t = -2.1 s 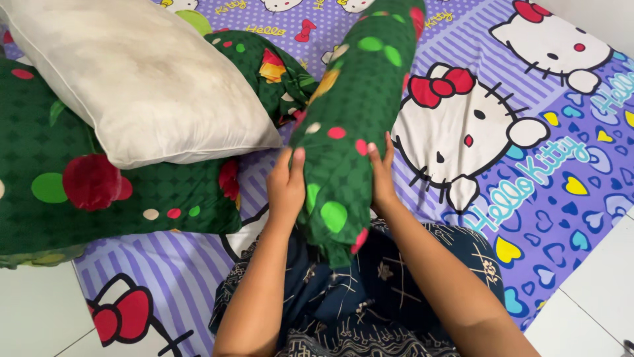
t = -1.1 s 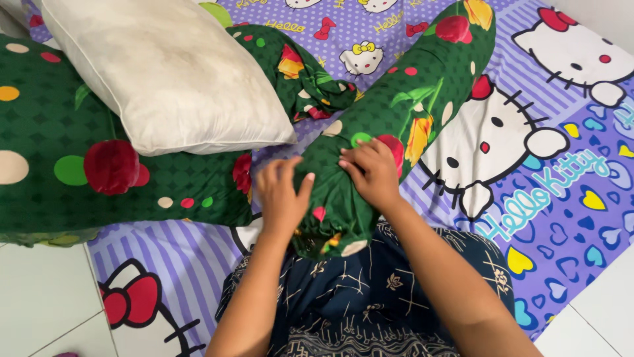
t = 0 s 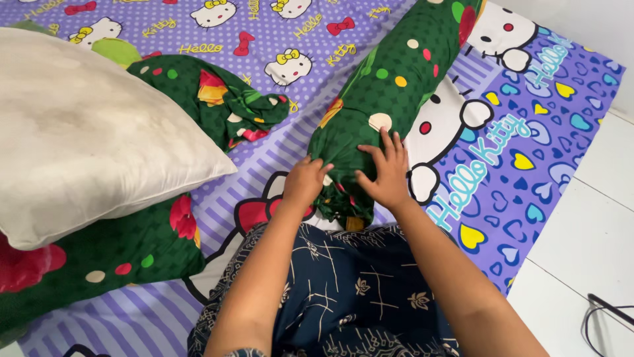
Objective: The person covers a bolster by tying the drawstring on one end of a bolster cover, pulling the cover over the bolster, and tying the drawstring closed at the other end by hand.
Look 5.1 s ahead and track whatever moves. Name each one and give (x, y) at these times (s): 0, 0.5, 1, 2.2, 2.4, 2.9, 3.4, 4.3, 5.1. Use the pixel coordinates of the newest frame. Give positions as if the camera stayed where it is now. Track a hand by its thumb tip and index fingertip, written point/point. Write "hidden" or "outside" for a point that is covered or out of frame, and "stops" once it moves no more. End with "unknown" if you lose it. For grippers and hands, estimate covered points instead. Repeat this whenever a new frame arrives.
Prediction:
green floral bolster: (398, 87) (385, 92) (388, 95) (388, 94) (387, 95) (388, 97) (387, 98) (397, 93) (401, 92)
left hand: (331, 165)/(320, 168) (307, 177)/(297, 193) (328, 212)/(329, 206) (326, 212)/(328, 207) (327, 212)/(328, 207) (331, 207)/(336, 201) (322, 220)/(320, 216) (356, 213)/(353, 205) (357, 199)/(357, 191)
right hand: (357, 174)/(362, 144) (351, 167)/(344, 157) (348, 172)/(344, 158) (337, 178)/(335, 158) (346, 169)/(336, 159) (352, 162)/(340, 156) (352, 165)/(340, 157) (340, 188)/(337, 176) (366, 195)/(368, 187)

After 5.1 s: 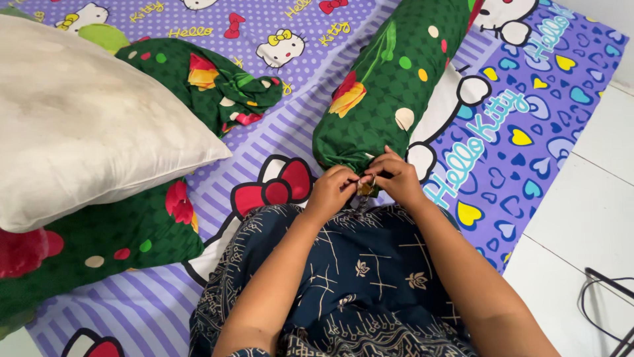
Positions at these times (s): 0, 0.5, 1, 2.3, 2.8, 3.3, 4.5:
left hand: (357, 184)/(357, 177) (354, 186)/(355, 182) (350, 188)/(352, 184) (339, 179)/(338, 170) (324, 186)/(332, 174) (319, 180)/(319, 179) (344, 187)/(349, 181)
right hand: (367, 180)/(369, 172) (366, 178)/(360, 170) (356, 191)/(355, 184) (352, 192)/(357, 189) (354, 193)/(359, 189) (363, 193)/(367, 191) (356, 185)/(354, 178)

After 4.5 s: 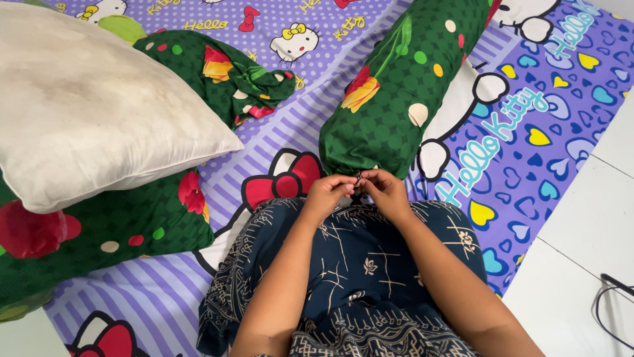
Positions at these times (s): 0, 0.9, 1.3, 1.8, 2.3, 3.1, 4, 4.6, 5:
left hand: (351, 185)/(357, 179) (354, 184)/(356, 181) (353, 185)/(352, 177) (353, 189)/(354, 182) (350, 187)/(349, 180) (332, 177)/(326, 173) (337, 180)/(329, 182) (343, 174)/(326, 159) (349, 175)/(353, 167)
right hand: (364, 183)/(361, 176) (361, 184)/(362, 181) (361, 184)/(361, 180) (359, 195)/(362, 191) (355, 196)/(359, 192) (354, 194)/(358, 189) (363, 193)/(371, 191) (388, 173)/(404, 179) (377, 181)/(384, 188)

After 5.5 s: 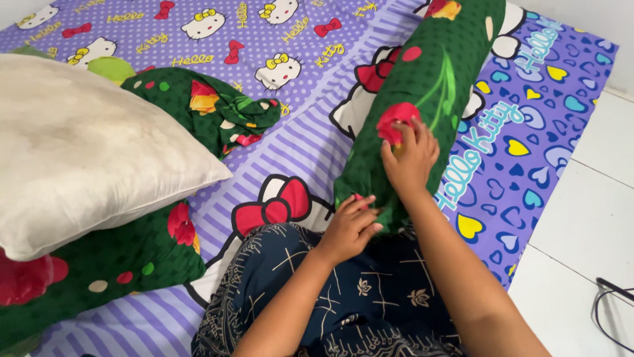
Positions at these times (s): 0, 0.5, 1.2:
green floral bolster: (424, 104) (432, 98) (407, 102)
left hand: (378, 224)/(374, 219) (378, 153)/(357, 154) (313, 101)/(299, 112)
right hand: (384, 142)/(395, 125) (391, 142)/(421, 117) (430, 121)/(447, 101)

